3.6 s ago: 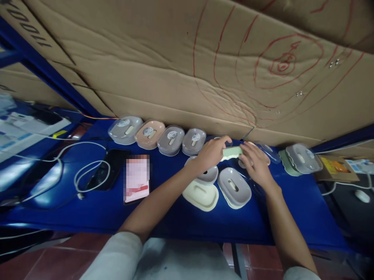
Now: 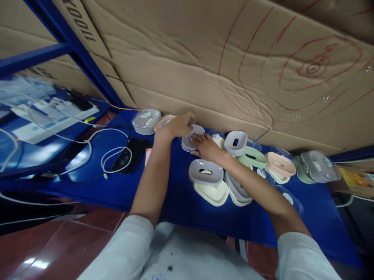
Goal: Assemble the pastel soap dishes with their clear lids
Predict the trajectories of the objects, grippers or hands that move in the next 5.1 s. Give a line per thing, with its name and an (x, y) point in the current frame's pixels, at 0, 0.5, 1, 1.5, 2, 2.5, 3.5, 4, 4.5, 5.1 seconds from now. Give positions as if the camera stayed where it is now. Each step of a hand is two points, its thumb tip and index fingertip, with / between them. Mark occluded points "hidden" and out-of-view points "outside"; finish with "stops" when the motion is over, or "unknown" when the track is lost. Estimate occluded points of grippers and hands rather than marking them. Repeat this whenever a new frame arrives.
gray slotted soap dish insert: (192, 138) (220, 134) (213, 137) (214, 149) stops
clear soap dish lid: (188, 121) (192, 128) (196, 132) stops
pink slotted soap dish insert: (164, 124) (164, 124) (174, 128) (196, 127) (204, 126) (207, 123) (213, 132) stops
clear soap dish lid: (165, 121) (165, 121) (172, 124) (192, 116) (199, 116) (202, 113) (199, 122) (179, 139) stops
cream soap dish base: hidden hidden hidden hidden (208, 131) (212, 125) (230, 136) stops
gray slotted soap dish insert: (146, 122) (146, 122) (146, 122) (146, 122) (146, 122) (146, 122) (146, 122) (159, 121) (186, 121) (223, 120)
clear soap dish lid: (146, 118) (146, 118) (146, 118) (146, 118) (146, 118) (146, 118) (146, 118) (158, 117) (182, 114) (221, 112)
left hand: (191, 127)/(194, 118) (195, 130)/(199, 123) (181, 132)/(174, 115) (200, 128)/(198, 109) (211, 121)/(207, 113) (211, 116)/(206, 108) (213, 125)/(213, 122) (172, 113)/(153, 110) (189, 125)/(186, 109) (225, 116)/(228, 114)
right hand: (192, 153)/(190, 140) (220, 138)/(214, 132) (213, 148)/(209, 141) (204, 142)/(208, 111) (216, 135)/(217, 113) (221, 129)/(223, 114) (238, 144)/(236, 132) (226, 149)/(222, 138) (216, 137)/(223, 105) (225, 123)/(246, 91)

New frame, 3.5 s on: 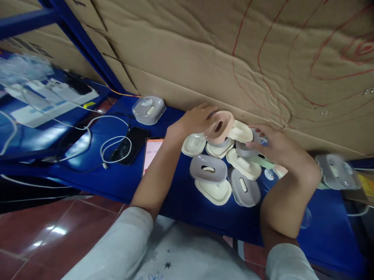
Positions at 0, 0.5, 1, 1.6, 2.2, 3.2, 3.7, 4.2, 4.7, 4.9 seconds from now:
clear soap dish lid: (206, 114) (180, 133) stops
gray slotted soap dish insert: (148, 110) (161, 110) (190, 111) (238, 112) (254, 133) (175, 120) (172, 128) (170, 127) (167, 125) (167, 125)
clear soap dish lid: (148, 107) (160, 105) (187, 103) (234, 102) (245, 118) (183, 108) (174, 109) (157, 111) stops
cream soap dish base: hidden hidden hidden (242, 117) (248, 135) (266, 134) stops
gray slotted soap dish insert: (338, 173) (338, 173) (338, 173) (338, 173) (338, 173) (338, 173) (334, 158) (330, 142) (249, 115) (237, 112)
clear soap dish lid: (340, 170) (340, 170) (340, 170) (340, 170) (340, 170) (340, 170) (343, 157) (346, 143) (269, 114) (265, 109)
left hand: (221, 117)/(220, 114) (175, 101)/(155, 97) (194, 116)/(191, 97) (239, 107)/(241, 105) (246, 134)/(252, 111) (191, 123)/(185, 99) (187, 115)/(176, 101) (218, 113)/(217, 96) (257, 127)/(256, 91) (245, 122)/(243, 86)
right hand: (247, 142)/(246, 128) (233, 147)/(229, 133) (224, 133)/(236, 94) (237, 116)/(270, 76) (262, 114)/(262, 114) (285, 138)/(288, 137) unknown

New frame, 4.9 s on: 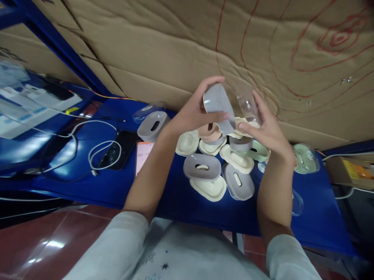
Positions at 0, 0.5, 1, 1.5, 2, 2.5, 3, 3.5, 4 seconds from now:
gray slotted soap dish insert: (219, 107) (219, 106) (230, 109) (207, 116) stops
cream soap dish base: hidden (205, 103) (191, 112) (188, 116) (177, 119) stops
green slotted soap dish insert: (306, 159) (306, 159) (306, 159) (306, 159) (306, 155) (325, 133) (212, 91) (193, 90) (213, 91)
clear soap dish lid: (307, 156) (307, 156) (307, 156) (307, 156) (306, 152) (340, 130) (230, 88) (219, 110) hidden
left hand: (231, 117)/(227, 82) (228, 112)/(221, 83) (189, 122)/(189, 101) (192, 120)/(192, 107) (211, 129)/(211, 114) (240, 138)/(245, 102) (225, 99)/(212, 68) (202, 88)/(188, 65) (207, 103)/(200, 72)
right hand: (235, 129)/(247, 93) (222, 128)/(218, 108) (233, 122)/(228, 112) (305, 144)/(311, 138) (292, 148)/(307, 147) (303, 138)/(330, 118) (224, 113)/(237, 79) (221, 118)/(224, 90) (233, 103)/(220, 93)

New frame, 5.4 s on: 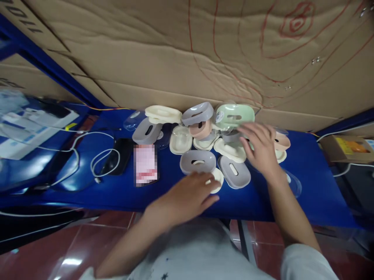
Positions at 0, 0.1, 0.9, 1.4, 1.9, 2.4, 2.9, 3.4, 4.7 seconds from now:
gray slotted soap dish insert: (198, 162) (198, 162) (198, 162) (198, 162) (198, 162) (198, 162) (189, 176) (186, 184) (188, 184)
cream soap dish base: (214, 180) (210, 179) (198, 180) (200, 183) (190, 187) (187, 191) (188, 195) hidden hidden
gray slotted soap dish insert: (234, 170) (232, 171) (248, 160) (246, 148) (249, 142) (255, 138) stops
clear soap dish lid: (222, 117) (222, 117) (222, 117) (222, 117) (222, 117) (222, 117) (222, 117) (222, 117) (189, 182)
left hand: (215, 192)/(218, 185) (211, 202)/(218, 195) (208, 190)/(216, 187) (197, 191)/(201, 187) (201, 200)/(204, 191) (182, 202)/(185, 189) (183, 197)/(179, 178) (178, 198)/(182, 184) (183, 199)/(181, 176)
right hand: (240, 141)/(234, 133) (236, 162)/(232, 155) (257, 169)/(253, 157) (253, 163)/(248, 157) (255, 154)/(254, 144) (230, 171)/(223, 160) (201, 190)/(196, 184) (197, 200)/(188, 194) (199, 199)/(189, 185)

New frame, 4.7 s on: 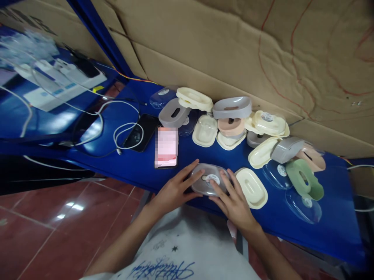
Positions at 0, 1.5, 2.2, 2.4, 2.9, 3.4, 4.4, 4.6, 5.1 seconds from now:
gray slotted soap dish insert: (209, 180) (338, 205) stops
gray slotted soap dish insert: (288, 149) (288, 149) (288, 149) (288, 149) (288, 149) (288, 149) (216, 176) stops
cream soap dish base: (252, 187) (218, 175) (206, 166) (206, 172) (211, 179) (213, 176) (200, 178) hidden hidden
cream soap dish base: (262, 152) (262, 152) (242, 167) (242, 166) (242, 166) (248, 165) (241, 167) stops
clear soap dish lid: (211, 178) (341, 203) stops
left hand: (198, 192)/(205, 171) (212, 188)/(217, 187) (200, 180)/(204, 177) (200, 185)/(205, 183) (202, 190)/(206, 188) (206, 187)/(208, 186) (202, 189)/(215, 178) (202, 188)/(211, 184) (205, 190)/(214, 187)
right hand: (213, 196)/(209, 181) (286, 188)/(291, 180) (244, 190)/(247, 183) (270, 192)/(274, 181) (279, 185)/(286, 177) (260, 179)/(257, 168) (235, 202)/(226, 195) (218, 203)/(219, 187) (227, 202)/(222, 190)

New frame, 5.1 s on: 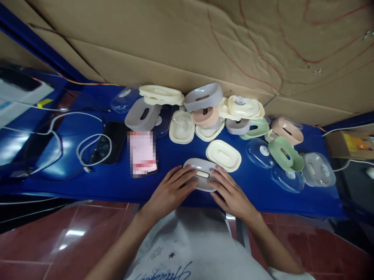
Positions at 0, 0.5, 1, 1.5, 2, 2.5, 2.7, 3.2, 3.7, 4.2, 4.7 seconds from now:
gray slotted soap dish insert: (202, 173) (209, 179) (207, 181) (203, 184) (226, 199) (288, 196) (294, 199) (297, 208) stops
cream soap dish base: (223, 156) (223, 156) (223, 156) (223, 156) (223, 156) (220, 160) (195, 169) (191, 171) (191, 175) (193, 177) (193, 189)
green slotted soap dish insert: (286, 154) (286, 154) (286, 154) (286, 154) (286, 154) (286, 154) (286, 154) (288, 150) (217, 157) (226, 164) (195, 180)
clear soap dish lid: (288, 178) (271, 185) (209, 179) (204, 183) (228, 202) (291, 196) (297, 199) (299, 207) stops
left hand: (192, 187)/(200, 182) (197, 192)/(203, 188) (197, 193)/(199, 168) (199, 197)/(201, 169) (201, 204)/(205, 174) (208, 186)/(216, 174) (186, 191)/(194, 182) (181, 192)/(186, 185) (183, 192)/(190, 184) (184, 197)/(186, 193) (185, 197)/(189, 185)
right hand: (216, 194)/(208, 184) (257, 197)/(265, 182) (215, 200)/(211, 180) (206, 192)/(201, 177) (226, 204)/(229, 190) (283, 203)/(289, 190) (286, 205)/(292, 193) (265, 155)/(273, 147) (225, 170)/(241, 145) (232, 188)/(235, 174) (210, 203)/(204, 193)

